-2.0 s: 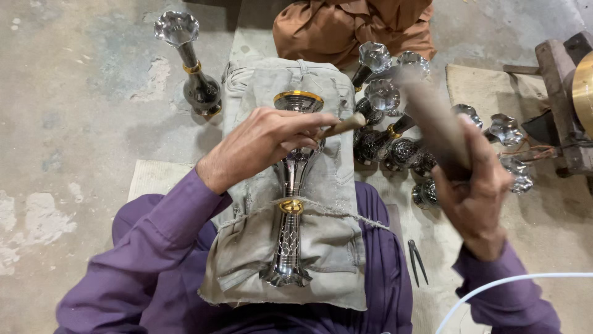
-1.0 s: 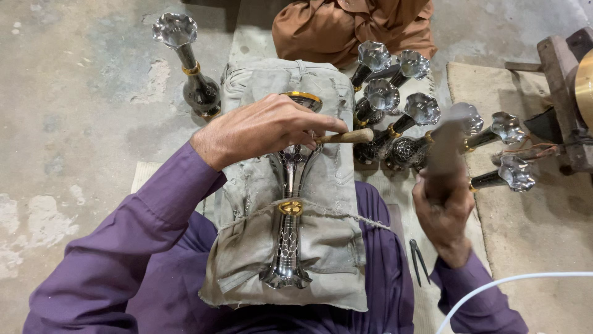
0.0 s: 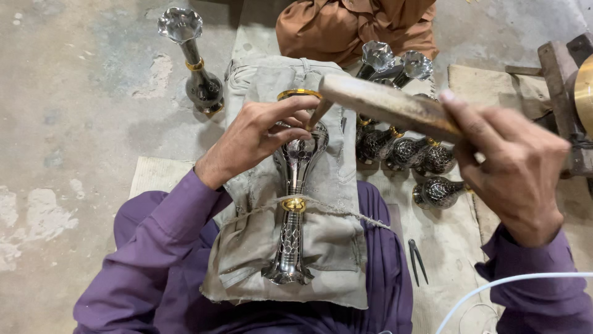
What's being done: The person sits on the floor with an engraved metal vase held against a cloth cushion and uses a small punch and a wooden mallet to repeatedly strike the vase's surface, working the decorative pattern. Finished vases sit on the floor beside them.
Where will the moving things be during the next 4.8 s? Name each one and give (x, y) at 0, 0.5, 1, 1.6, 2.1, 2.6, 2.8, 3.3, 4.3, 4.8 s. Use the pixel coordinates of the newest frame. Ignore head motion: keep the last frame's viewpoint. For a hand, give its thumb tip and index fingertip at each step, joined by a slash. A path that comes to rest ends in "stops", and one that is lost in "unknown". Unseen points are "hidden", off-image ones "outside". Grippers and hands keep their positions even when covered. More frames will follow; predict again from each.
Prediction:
small wooden-handled punch: (319, 112) (312, 104) (345, 128) (342, 124) (349, 133) (352, 135) (350, 133) (261, 136) (257, 110) (331, 93)
wooden mallet stick: (412, 113) (413, 105) (396, 141) (422, 134) (488, 133) (459, 155) (499, 146) (407, 135) (330, 61) (412, 119)
left hand: (308, 133)/(322, 96) (308, 134)/(308, 96) (321, 150)/(347, 118) (322, 148)/(338, 111) (324, 152)/(348, 119) (323, 147)/(351, 120) (323, 146)/(350, 118) (271, 167)/(266, 133) (266, 144)/(257, 103) (323, 127)/(328, 89)
right hand: (462, 136)/(450, 101) (457, 135)/(439, 89) (419, 176)/(422, 134) (444, 169)/(452, 130) (441, 160)/(469, 141) (443, 172)/(464, 140) (443, 170)/(465, 151) (400, 185)/(408, 157) (314, 111)/(322, 74) (355, 158)/(363, 148)

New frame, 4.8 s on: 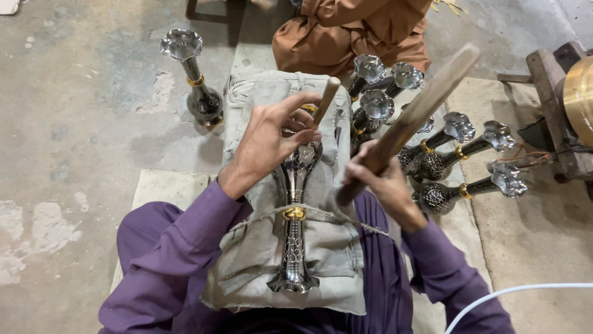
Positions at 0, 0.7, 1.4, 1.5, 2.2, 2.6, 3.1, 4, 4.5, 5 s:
small wooden-handled punch: (324, 104) (347, 122) (326, 107) (319, 105) (290, 109) (289, 112) (314, 108) (349, 138) (340, 121) (305, 106)
wooden mallet stick: (405, 127) (418, 132) (402, 97) (404, 73) (402, 79) (388, 69) (393, 87) (430, 150) (451, 101) (439, 51)
left hand: (318, 136)/(322, 100) (322, 142)/(346, 111) (314, 137)/(320, 102) (314, 136)/(314, 98) (305, 131)/(289, 105) (304, 132)/(286, 108) (317, 135)/(316, 105) (319, 143)/(350, 128) (318, 146)/(339, 111) (307, 137)/(300, 99)
right hand: (351, 166)/(358, 156) (437, 165)/(453, 128) (438, 131)/(435, 83) (439, 111)/(437, 63) (433, 95)/(406, 48) (407, 77)/(374, 31) (441, 104)/(423, 58) (421, 175)/(440, 144) (428, 149)/(439, 113) (428, 88)/(446, 32)

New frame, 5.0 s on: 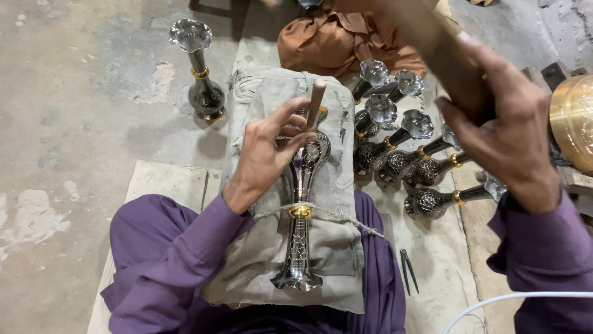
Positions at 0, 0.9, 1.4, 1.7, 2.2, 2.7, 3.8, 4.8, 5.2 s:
small wooden-handled punch: (314, 106) (284, 108) (287, 108) (310, 101) (345, 130) (347, 146) (295, 109) (339, 127) (344, 143)
wooden mallet stick: (449, 60) (391, 52) (391, 60) (415, 77) (423, 138) (447, 168) (408, 46) (395, 128) (453, 145)
left hand: (313, 136)/(310, 98) (300, 132)/(279, 104) (304, 133)/(284, 105) (314, 131)/(310, 94) (320, 146)/(349, 121) (313, 145)/(347, 133) (304, 139)/(292, 105) (318, 151)/(342, 117) (317, 153)/(349, 132)
right hand: (436, 96)/(459, 43) (420, 64)/(399, 21) (427, 68)/(395, 30) (451, 95)/(428, 55) (424, 171)/(438, 137) (428, 171)/(445, 155) (438, 82)/(419, 47) (421, 159)/(414, 116) (445, 171)/(471, 135)

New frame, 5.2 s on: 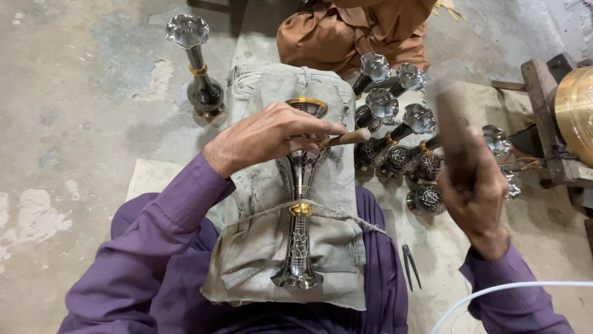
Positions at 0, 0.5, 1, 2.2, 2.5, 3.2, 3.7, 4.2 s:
small wooden-handled punch: (345, 139) (333, 128) (311, 125) (347, 148) (351, 157) (344, 186) (327, 147) (324, 132)
wooden mallet stick: (456, 139) (410, 128) (403, 104) (409, 152) (428, 166) (427, 228) (439, 198) (403, 136)
left hand: (317, 149)/(349, 127) (317, 150)/(335, 116) (306, 144)/(307, 109) (316, 154)/(349, 135) (325, 155)/(349, 147) (313, 170)/(345, 170) (310, 146)/(336, 140) (310, 153)/(327, 123)
right hand: (447, 166)/(474, 129) (442, 143)/(438, 111) (435, 117)/(416, 84) (439, 177)/(442, 146) (438, 175)/(451, 168) (422, 185)/(441, 186) (420, 180)/(444, 170) (413, 177)/(424, 138)

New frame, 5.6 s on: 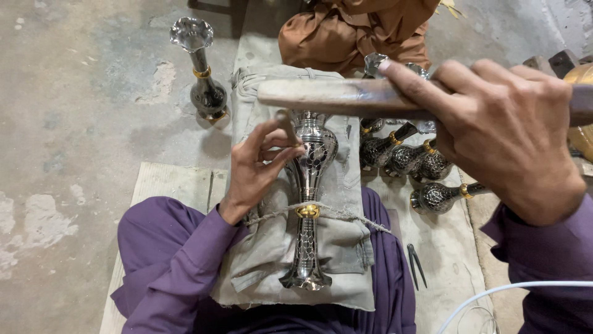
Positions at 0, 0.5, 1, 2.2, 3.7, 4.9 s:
small wooden-handled punch: (289, 130) (325, 127) (334, 141) (339, 143) (287, 113) (315, 123)
wooden mallet stick: (408, 98) (394, 139) (423, 148) (444, 145) (392, 110) (408, 124)
left hand: (295, 149)/(288, 118) (312, 150)/(322, 114) (314, 158)/(334, 133) (314, 154)/(340, 134) (291, 143)/(288, 104) (304, 146)/(314, 109)
right hand: (432, 94)/(398, 70) (427, 171)/(413, 127) (449, 156)/(456, 128) (453, 166)/(477, 143) (402, 154)/(407, 115) (446, 143)/(437, 102)

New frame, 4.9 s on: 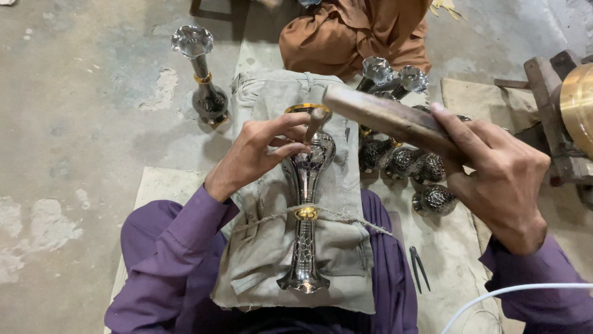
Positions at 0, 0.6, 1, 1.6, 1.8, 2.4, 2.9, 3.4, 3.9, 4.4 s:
small wooden-handled punch: (313, 126) (330, 138) (325, 138) (319, 137) (315, 137) (275, 290) (272, 267) (275, 120) (320, 127) (314, 133)
wooden mallet stick: (406, 126) (444, 122) (410, 140) (442, 138) (416, 144) (488, 152) (449, 170) (438, 143) (404, 150) (426, 114)
left hand: (303, 149)/(312, 113) (309, 157)/(329, 125) (306, 156)/(323, 127) (305, 154)/(319, 127) (297, 149)/(309, 127) (270, 293)/(269, 278) (276, 273)/(275, 257) (292, 146)/(285, 108) (312, 156)/(318, 114) (304, 156)/(311, 121)
right hand: (444, 145)/(434, 104) (457, 156)/(481, 113) (453, 153)/(443, 125) (455, 157)/(459, 116) (456, 168)/(433, 124) (398, 188)/(423, 168) (369, 197)/(374, 194) (386, 200)/(399, 175) (388, 205)/(401, 180) (420, 170)/(444, 129)

